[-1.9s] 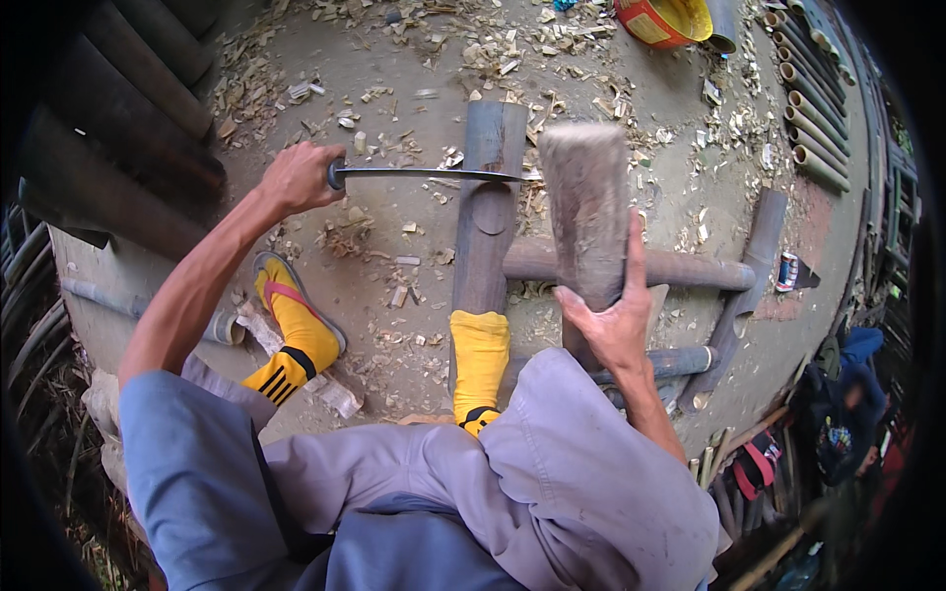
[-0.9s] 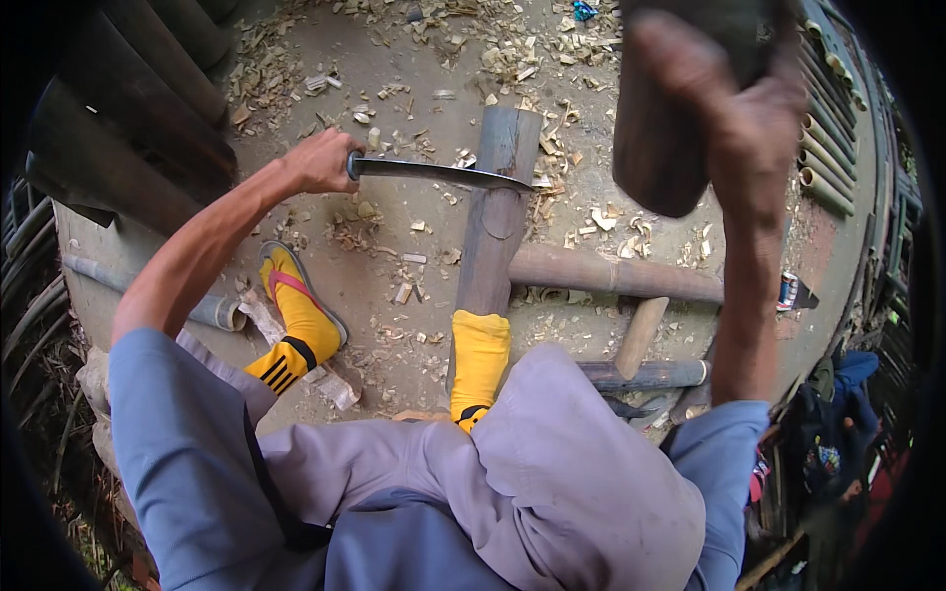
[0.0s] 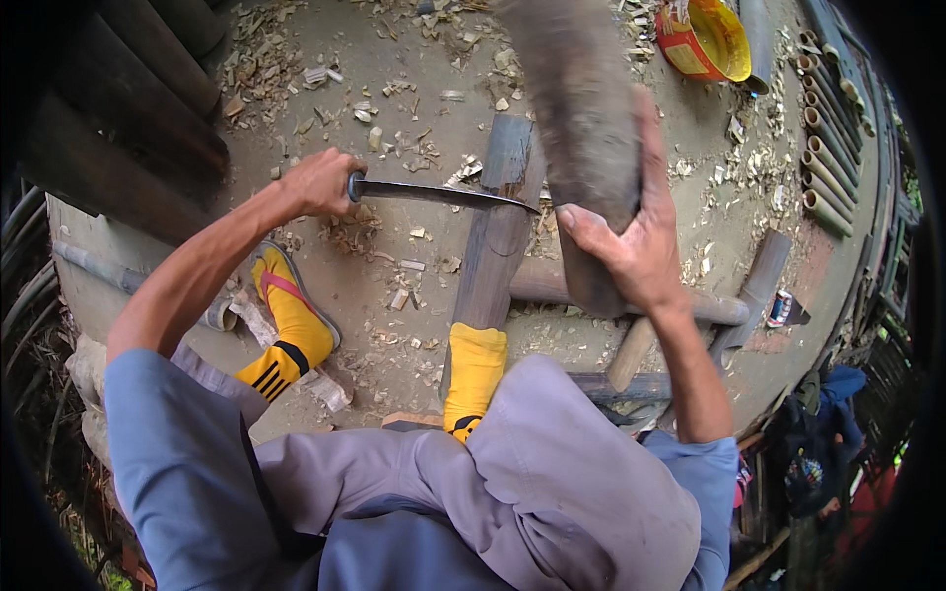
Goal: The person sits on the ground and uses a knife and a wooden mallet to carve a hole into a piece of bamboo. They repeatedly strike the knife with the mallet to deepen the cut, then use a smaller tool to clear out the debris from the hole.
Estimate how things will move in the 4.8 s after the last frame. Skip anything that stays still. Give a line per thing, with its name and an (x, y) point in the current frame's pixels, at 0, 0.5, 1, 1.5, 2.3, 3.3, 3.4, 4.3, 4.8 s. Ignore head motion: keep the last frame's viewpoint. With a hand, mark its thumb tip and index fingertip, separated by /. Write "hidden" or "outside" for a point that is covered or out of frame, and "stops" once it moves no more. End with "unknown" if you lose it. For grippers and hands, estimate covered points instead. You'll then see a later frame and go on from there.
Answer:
long machete knife: (432, 194) (431, 182) (426, 175) (427, 238) (428, 223) (424, 215) (425, 215) (421, 85) (440, 182)
wooden log mallet: (588, 148) (619, 267) (608, 309) (614, 311) (547, 297) (525, 278) (484, 328) (653, 260) (633, 260)
left hand: (351, 200)/(349, 183) (350, 201)/(347, 184) (352, 199)/(357, 181) (351, 220)/(354, 199) (350, 205)/(358, 188) (350, 200)/(363, 182) (350, 197)/(362, 181) (358, 151)/(359, 133) (358, 193)/(352, 171)
right hand: (558, 227)/(602, 104) (595, 300)/(656, 241) (587, 330)/(634, 303) (594, 334)/(639, 303) (569, 322)/(562, 287) (547, 318)/(545, 262) (523, 346)/(514, 300) (619, 295)/(665, 257) (596, 298)/(669, 232)

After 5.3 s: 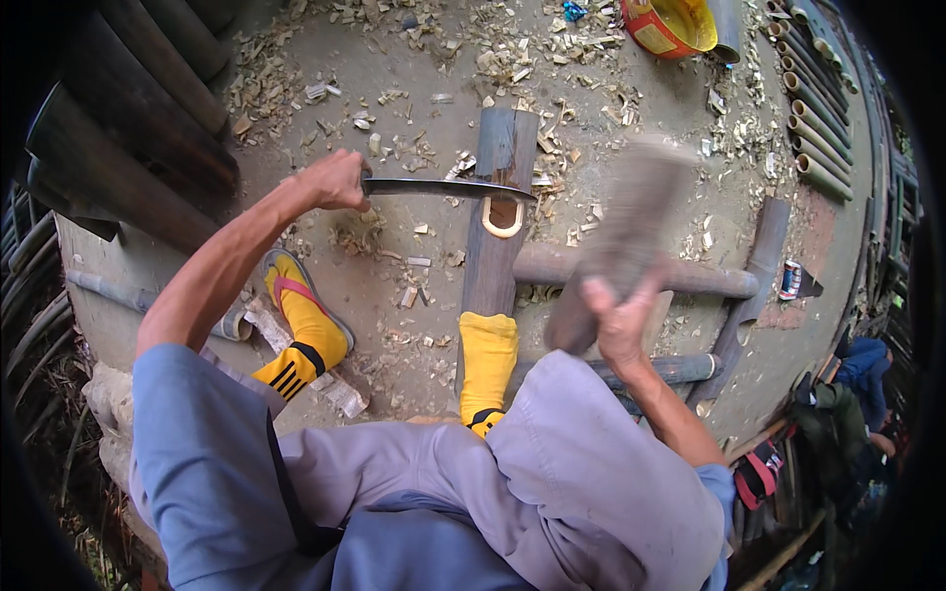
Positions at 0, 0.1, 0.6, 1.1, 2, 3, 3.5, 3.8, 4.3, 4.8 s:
long machete knife: (433, 188) (429, 187) (422, 201) (428, 222) (431, 193) (428, 190) (430, 215) (501, 147) (714, 331) (699, 319)
wooden log mallet: (624, 244) (574, 272) (615, 267) (590, 279) (525, 259) (573, 270) (530, 277) (577, 295) (654, 325) (654, 325)
left hand: (356, 207)/(352, 185) (355, 209)/(351, 187) (353, 216)/(351, 200) (346, 215)/(360, 196) (354, 216)/(358, 197) (354, 203)/(358, 178) (349, 213)/(358, 196) (481, 249)/(468, 233) (495, 198)/(458, 175) (424, 191)/(415, 170)
right hand: (594, 284)/(647, 232) (570, 294)/(602, 239) (598, 293)/(635, 245) (578, 334)/(622, 276) (555, 305)/(560, 230) (575, 290)/(621, 228) (556, 331)/(567, 264) (555, 351)/(609, 302) (646, 351)/(667, 348) (628, 402)/(627, 412)

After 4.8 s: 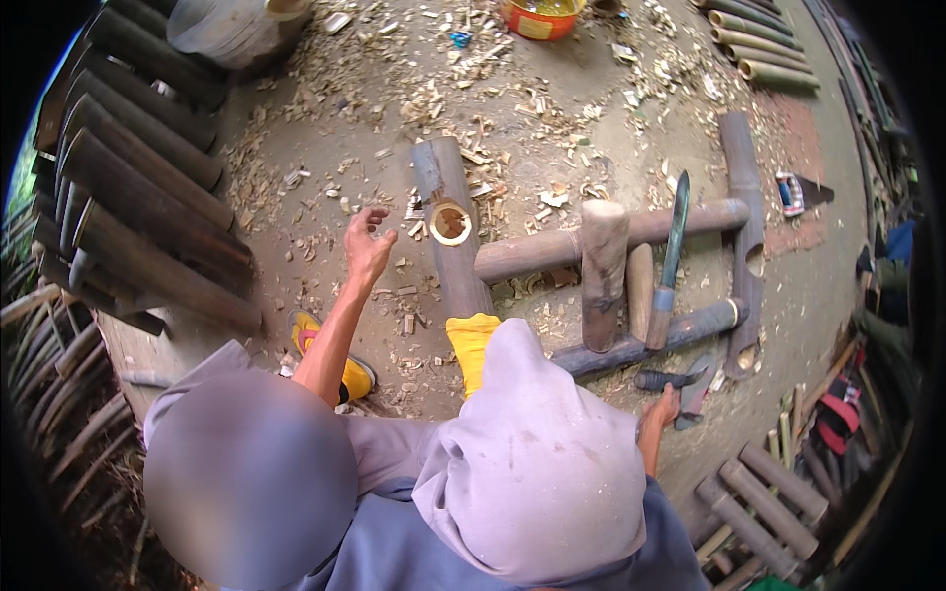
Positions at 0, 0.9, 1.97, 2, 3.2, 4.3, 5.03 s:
curved carving knife with black handle: (668, 380) (682, 353) (533, 276) (534, 276) (555, 277) (555, 277) hidden
long bamboo pole: (145, 378) (145, 378) (145, 378) (145, 378) (145, 378) (210, 376) (146, 389)
left hand: (406, 227)/(396, 213) (460, 198)/(427, 161) (456, 155)/(423, 132) (456, 155)/(424, 133) (447, 210)/(435, 176) (268, 362)/(279, 364) (266, 365)/(316, 305)
right hand: (673, 386)/(677, 398) (657, 352)/(673, 349) (521, 296)/(547, 280) (523, 298)/(549, 280) (685, 333)/(696, 317) (666, 135)/(668, 111) (250, 360)/(273, 238)

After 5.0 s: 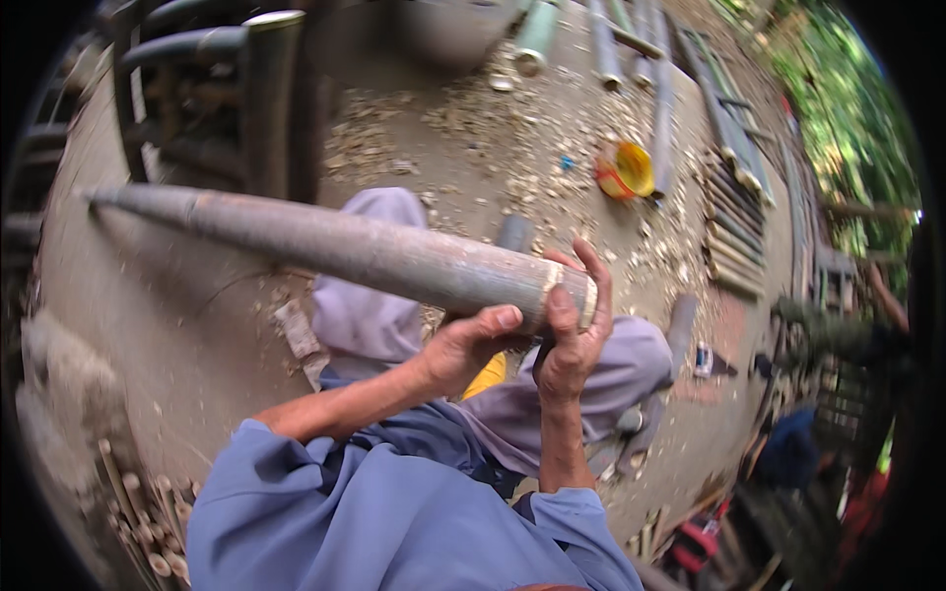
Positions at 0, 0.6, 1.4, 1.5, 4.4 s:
long bamboo pole: (318, 241) (502, 258) (719, 374) (687, 363) (700, 257)
left hand: (507, 302)/(526, 284) (344, 280)/(378, 178) (684, 430)/(753, 303) (609, 419)/(706, 284) (642, 317)/(675, 230)
right hand: (562, 295)/(583, 248) (840, 352)/(831, 327) (528, 339)/(537, 286) (591, 352)/(591, 298) (887, 269)/(879, 255)

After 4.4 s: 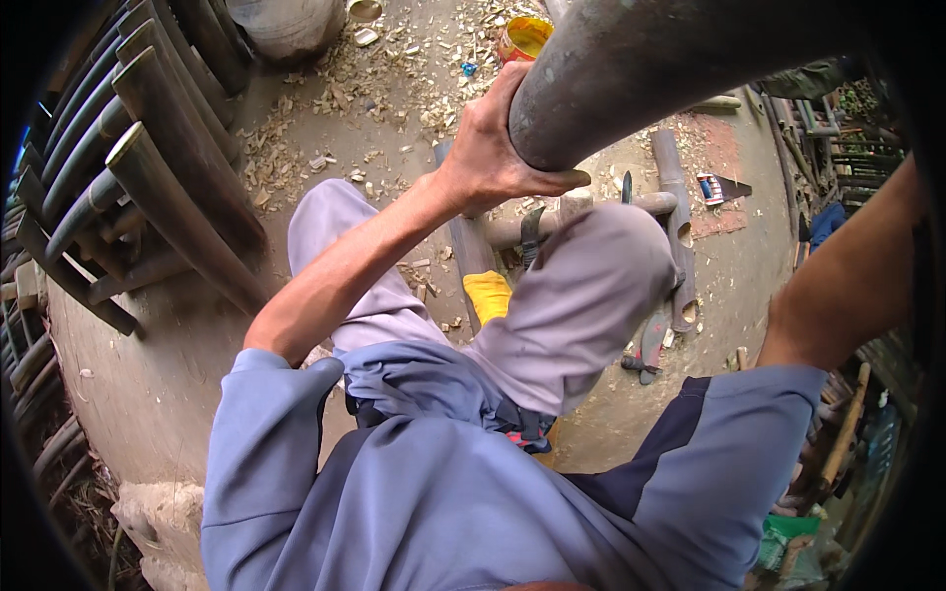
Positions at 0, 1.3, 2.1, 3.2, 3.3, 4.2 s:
long bamboo pole: (606, 81) (533, 149) (537, 142) (504, 145) (504, 145) (519, 128)
left hand: (579, 176)/(555, 69) (535, 220)/(508, 74) (547, 249)/(527, 75) (521, 237)/(500, 72) (524, 236)/(498, 71) (537, 234)/(520, 68)

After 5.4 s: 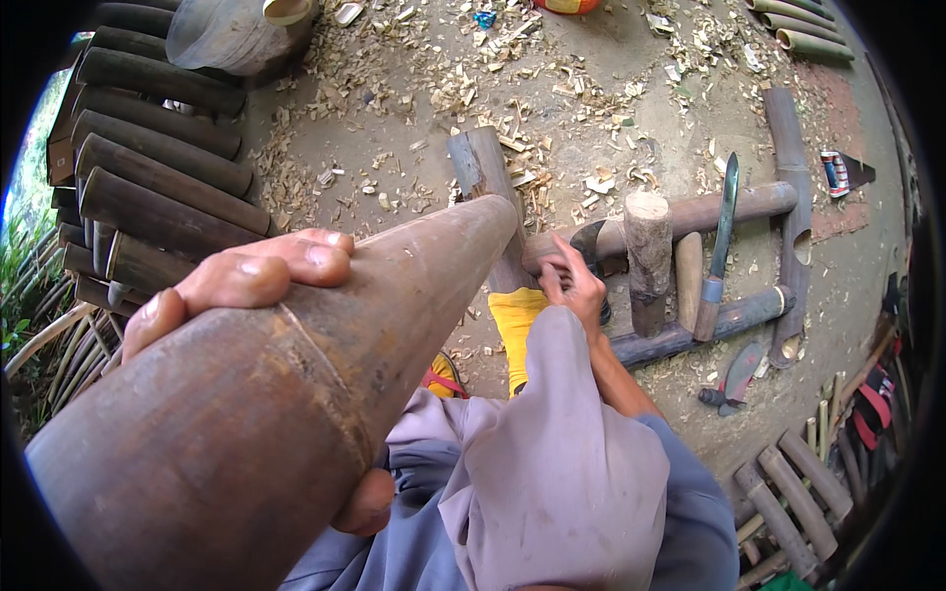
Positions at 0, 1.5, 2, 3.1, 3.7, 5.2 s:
long machete knife: (721, 251) (671, 182) (601, 176) (740, 264) stops
long bamboo pole: hidden (296, 347) (308, 312) (181, 362) (443, 63) (417, 56)
right hand: (548, 267)/(554, 236) (686, 213)/(686, 179) (661, 182)/(655, 162) (576, 350)/(615, 291) (573, 385)/(609, 332) (587, 323)/(609, 287)

